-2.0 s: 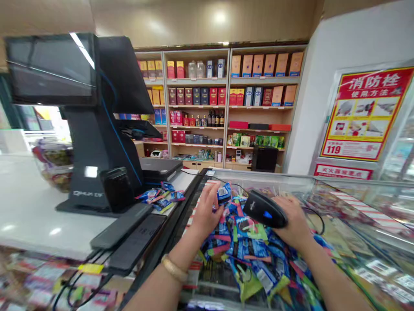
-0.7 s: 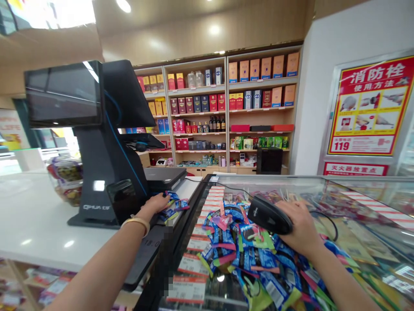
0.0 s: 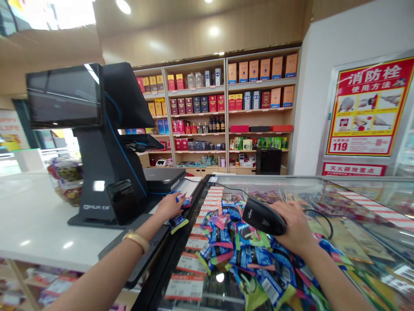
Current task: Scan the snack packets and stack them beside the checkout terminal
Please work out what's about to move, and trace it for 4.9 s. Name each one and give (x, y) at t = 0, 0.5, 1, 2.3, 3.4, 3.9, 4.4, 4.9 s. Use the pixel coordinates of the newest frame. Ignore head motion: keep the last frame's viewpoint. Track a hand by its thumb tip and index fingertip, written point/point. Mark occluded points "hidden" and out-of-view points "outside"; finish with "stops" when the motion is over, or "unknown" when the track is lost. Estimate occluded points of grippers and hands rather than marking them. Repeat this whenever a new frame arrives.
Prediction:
black handheld barcode scanner: (264, 216) (266, 213) (267, 214) (277, 204) (273, 205) (274, 207) (272, 212) (264, 219)
blue and pink snack packet: (184, 201) (211, 196) (224, 201) (230, 208) (230, 208) (230, 208) hidden hidden
blue and pink snack packet: hidden hidden (179, 205) (179, 205) (204, 191) (210, 189) (219, 199) (225, 206)
left hand: (185, 199)/(183, 198) (205, 189)/(212, 194) (226, 208)/(221, 188) (211, 204)/(208, 188) (195, 188)/(199, 189) (203, 192)/(205, 192) (224, 208)/(217, 192) (225, 212)/(227, 199)
right hand: (272, 222)/(265, 213) (274, 220)/(268, 210) (274, 220)/(268, 210) (282, 211)/(279, 201) (276, 213)/(275, 205) (278, 214)/(275, 205) (278, 218)/(272, 209) (273, 224)/(266, 218)

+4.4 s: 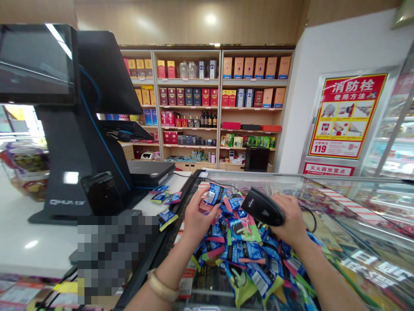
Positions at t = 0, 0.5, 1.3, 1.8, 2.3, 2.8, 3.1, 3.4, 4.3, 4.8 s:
black handheld barcode scanner: (263, 207) (256, 214) (267, 200) (267, 201) (266, 202) (266, 206) (258, 220) (257, 220) (263, 208) (260, 208)
blue and pink snack packet: (212, 194) (218, 201) (232, 203) (225, 206) stops
blue and green snack packet: (167, 219) (167, 219) (167, 219) (169, 208) (184, 198) (192, 204) (196, 209) (199, 214) (216, 219) (216, 219)
left hand: (216, 204)/(210, 188) (217, 208)/(220, 195) (224, 215)/(232, 202) (179, 216)/(174, 208) (189, 201)/(186, 192) (192, 191)/(198, 192) unknown
right hand: (269, 213)/(263, 205) (264, 219)/(257, 213) (268, 208)/(268, 199) (266, 209)/(268, 200) (269, 210)/(268, 202) (271, 212)/(268, 206) (263, 224)/(257, 218) (262, 225)/(256, 220) (268, 214)/(262, 206) (267, 215)/(260, 206)

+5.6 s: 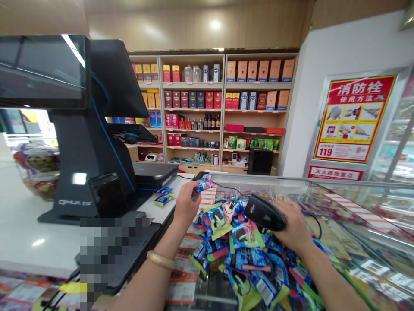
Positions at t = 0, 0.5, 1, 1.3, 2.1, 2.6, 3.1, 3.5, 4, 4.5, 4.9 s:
black handheld barcode scanner: (265, 213) (264, 212) (272, 205) (273, 206) (269, 210) (268, 209) (265, 207) (265, 206) (268, 208) (262, 214) (263, 211)
blue and pink snack packet: (204, 184) (228, 191) (237, 208) (237, 208) hidden hidden hidden hidden hidden hidden hidden
blue and green snack packet: (163, 200) (163, 200) (163, 200) (163, 200) (174, 195) (179, 193) (183, 201) (204, 192) (209, 188) (222, 194) (226, 196)
blue and pink snack packet: (164, 191) (164, 191) (164, 191) (164, 191) hidden hidden (190, 211) (189, 211) (188, 210) stops
left hand: (197, 193)/(200, 188) (220, 201)/(225, 199) (233, 214)/(236, 209) (217, 201)/(224, 195) (173, 200)/(172, 191) (179, 197)/(182, 192) (186, 201)/(191, 199) (197, 183)/(208, 183) (206, 187)/(204, 183) (221, 199)/(216, 186) (223, 201)/(218, 187)
right hand: (271, 220)/(265, 209) (270, 219)/(264, 211) (272, 213)/(273, 204) (273, 212)/(273, 204) (273, 216)/(271, 207) (273, 216)/(270, 205) (270, 214)/(268, 204) (270, 213)/(268, 205) (273, 214)/(270, 208) (269, 219)/(263, 210) (270, 219)/(264, 211)

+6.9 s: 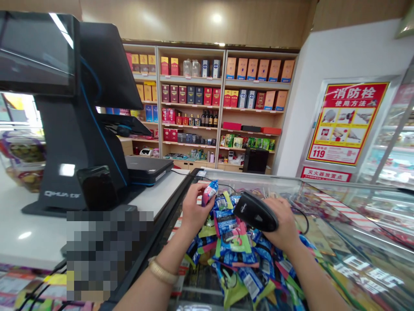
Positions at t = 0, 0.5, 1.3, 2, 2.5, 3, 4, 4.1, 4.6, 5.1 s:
black handheld barcode scanner: (256, 212) (262, 203) (257, 199) (316, 242) (266, 230) (262, 217) (251, 204) (251, 205) (245, 210) (245, 208)
blue and pink snack packet: (210, 193) (211, 192) (219, 190) (208, 198) (206, 202) hidden hidden hidden hidden hidden
blue and green snack packet: hidden hidden hidden hidden hidden hidden (211, 194) (207, 193) (201, 191) (202, 192)
left hand: (212, 195)/(209, 189) (213, 196)/(211, 184) (217, 196)/(216, 183) (212, 197)/(209, 188) (215, 205)/(212, 199) (212, 199)/(210, 193) (212, 202)/(209, 189) (209, 199)/(204, 187) (207, 195)/(200, 189) (210, 196)/(203, 190)
right hand: (259, 215)/(256, 210) (264, 210)/(263, 204) (260, 206)/(261, 200) (314, 245)/(320, 229) (274, 237)/(273, 223) (269, 225)/(267, 212) (256, 211)/(252, 196) (253, 214)/(250, 197) (249, 218)/(244, 210) (249, 218)/(245, 209)

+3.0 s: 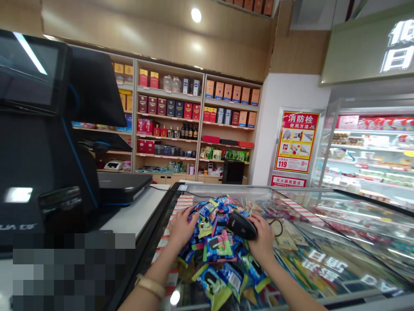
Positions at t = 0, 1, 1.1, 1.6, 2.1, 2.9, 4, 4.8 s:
black handheld barcode scanner: (242, 225) (233, 214) (233, 215) (228, 221) (227, 219) (234, 217) (232, 218) (227, 225)
blue and green snack packet: hidden (198, 209) (194, 208) (188, 206) (189, 207) (129, 228) stops
blue and green snack packet: hidden hidden hidden hidden hidden hidden (199, 224) (192, 209)
left hand: (196, 214)/(194, 209) (198, 217)/(194, 204) (195, 214)/(189, 202) (193, 210)/(185, 205) (195, 210)/(188, 206) (145, 216)/(150, 209) (206, 232)/(208, 215) (198, 212)/(195, 213)
right hand: (248, 232)/(246, 221) (237, 221)/(234, 207) (235, 223)/(232, 207) (231, 227)/(227, 220) (231, 228)/(228, 220) (237, 225)/(234, 215) (235, 223)/(233, 217) (233, 229)/(227, 220)

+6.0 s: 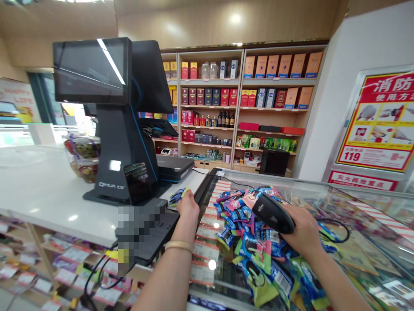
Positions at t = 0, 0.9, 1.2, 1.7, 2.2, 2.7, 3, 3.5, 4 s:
black handheld barcode scanner: (273, 213) (276, 209) (278, 208) (274, 210) (274, 210) (275, 210) (276, 207) (277, 205) (287, 203)
blue and pink snack packet: hidden (245, 217) (236, 201) (231, 186) (222, 182) (168, 194) stops
blue and pink snack packet: hidden hidden hidden hidden hidden hidden hidden (252, 238) (242, 199)
left hand: (189, 191)/(184, 191) (251, 220)/(250, 221) (241, 199)/(237, 207) (233, 194)/(228, 193) (222, 190)/(218, 191) (190, 186)/(183, 187) (243, 204)/(240, 197) (250, 262)/(256, 237) (235, 191)/(241, 196)
right hand: (279, 220)/(275, 209) (282, 215)/(279, 208) (283, 215)/(281, 207) (279, 217)/(276, 208) (279, 218)/(276, 208) (278, 218)/(276, 209) (282, 216)/(278, 206) (282, 215)/(281, 207) (290, 211)/(290, 203)

